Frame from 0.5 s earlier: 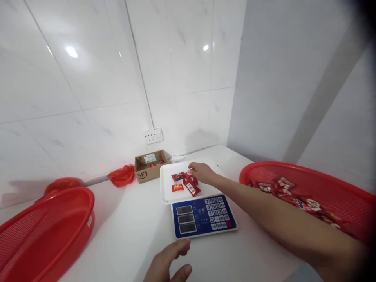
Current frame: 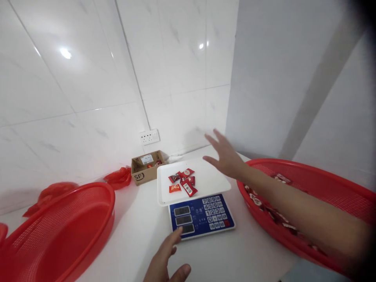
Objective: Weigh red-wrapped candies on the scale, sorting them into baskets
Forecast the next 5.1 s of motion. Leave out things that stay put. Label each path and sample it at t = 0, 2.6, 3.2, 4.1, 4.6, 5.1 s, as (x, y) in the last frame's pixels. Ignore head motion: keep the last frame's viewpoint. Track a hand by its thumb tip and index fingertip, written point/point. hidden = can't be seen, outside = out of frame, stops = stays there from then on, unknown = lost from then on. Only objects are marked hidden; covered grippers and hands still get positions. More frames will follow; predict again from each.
orange-red candy with yellow lettering: hidden (272, 183) (190, 212) (157, 229) (187, 281) (222, 267)
small red candy with pale print: hidden hidden hidden hidden (264, 277) outside
right hand: (201, 163)/(198, 144) (270, 183)/(267, 184) (182, 199)/(185, 205) (185, 173)/(185, 174) (237, 237)/(232, 241) (216, 244)/(208, 247)

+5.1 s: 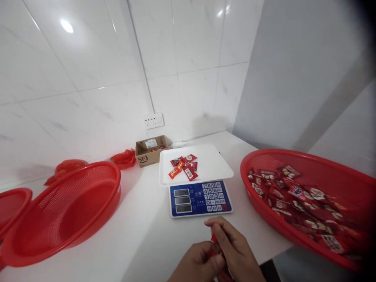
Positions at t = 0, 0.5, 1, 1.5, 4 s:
orange-red candy with yellow lettering: (215, 241) (230, 218) (235, 227) (203, 233) hidden
small red candy with pale print: (221, 265) (207, 213) (180, 176) stops
left hand: (226, 255)/(230, 264) (208, 218)/(205, 236) (189, 197)/(186, 201) (206, 248)/(206, 232) (169, 234)/(174, 222)
right hand: (212, 222)/(204, 224) (228, 206)/(225, 206) (234, 212)/(228, 210) (211, 228)/(204, 211) (277, 172)/(298, 143)

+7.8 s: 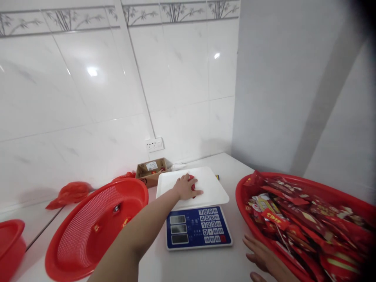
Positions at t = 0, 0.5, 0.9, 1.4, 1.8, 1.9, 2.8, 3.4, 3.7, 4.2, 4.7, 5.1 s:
small red candy with white label: (193, 188) (157, 179) (144, 197) (127, 221) stops
cream packet with dark red border: hidden hidden hidden (327, 205) (286, 222) (250, 229) (180, 187) stops
bright red snack packet: hidden hidden hidden (298, 183) (242, 189) (212, 207) (158, 230) (195, 188) stops
dark red packet with white circle: hidden hidden hidden hidden hidden hidden (177, 242) (163, 238) (196, 278) outside outside outside
left hand: (201, 193)/(197, 180) (180, 183)/(176, 180) unknown

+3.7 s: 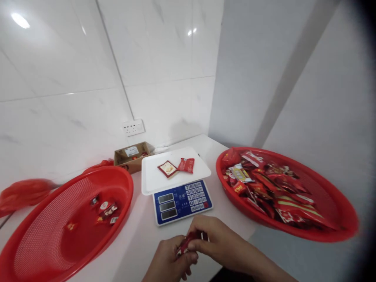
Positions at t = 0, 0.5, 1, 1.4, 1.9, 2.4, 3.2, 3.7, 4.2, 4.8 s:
dark red packet with white circle: (188, 243) (202, 256) (205, 257) (207, 257) (196, 232) (176, 173) (172, 178) (170, 181) stops
red and gold snack packet: hidden hidden hidden hidden hidden hidden hidden (264, 175) (175, 174) (175, 174)
left hand: (199, 253)/(195, 258) (211, 252)/(201, 267) (200, 237)/(195, 255) (200, 240)/(196, 256) (189, 225)/(188, 236) (182, 176)/(176, 162) (190, 182)/(189, 175) (178, 224)/(179, 211) (176, 247)/(178, 230) (188, 265)/(190, 252)
right hand: (191, 246)/(190, 246) (209, 242)/(222, 252) (208, 240)/(228, 253) (208, 241)/(228, 253) (208, 238)/(217, 251) (212, 240)/(212, 246) (258, 191)/(253, 189) (265, 171)/(262, 175) (193, 171)/(192, 160) (225, 217)/(220, 208)

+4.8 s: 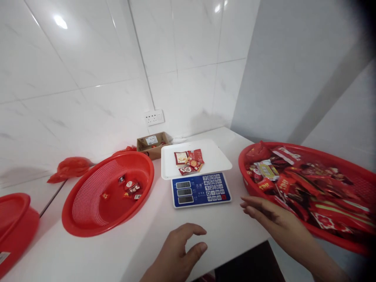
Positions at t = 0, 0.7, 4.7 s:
dark red packet with white circle: (187, 170) (187, 170) (186, 162)
left hand: (203, 243)/(205, 233) (154, 201)/(155, 190) (187, 163)/(187, 159)
right hand: (245, 209)/(239, 200) (241, 212)/(233, 202) (193, 164)/(189, 157)

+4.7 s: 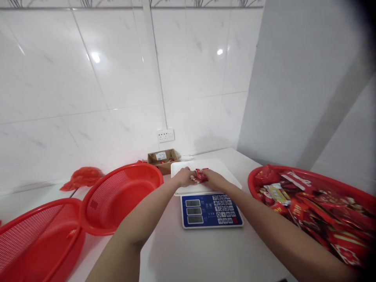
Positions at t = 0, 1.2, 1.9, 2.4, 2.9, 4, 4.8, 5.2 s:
cream packet with dark red border: (193, 175) (127, 190) stops
bright red snack packet: (201, 175) (199, 173) (204, 182) hidden hidden (137, 209) stops
dark red packet with white circle: (194, 179) (135, 184) stops
red and gold snack packet: (198, 177) hidden hidden hidden (138, 197) stops
red packet with orange picture: hidden hidden hidden hidden hidden (210, 175) (201, 175) (201, 175)
small red packet with white emblem: hidden hidden hidden hidden hidden (194, 172) (187, 177) (186, 176)
left hand: (197, 181)/(196, 176) (172, 178)/(172, 171) (165, 175)/(162, 165) (161, 175)/(163, 173) unknown
right hand: (202, 182)/(198, 175) (200, 179)/(202, 179) (196, 160)/(196, 162) (199, 164)/(198, 161) unknown

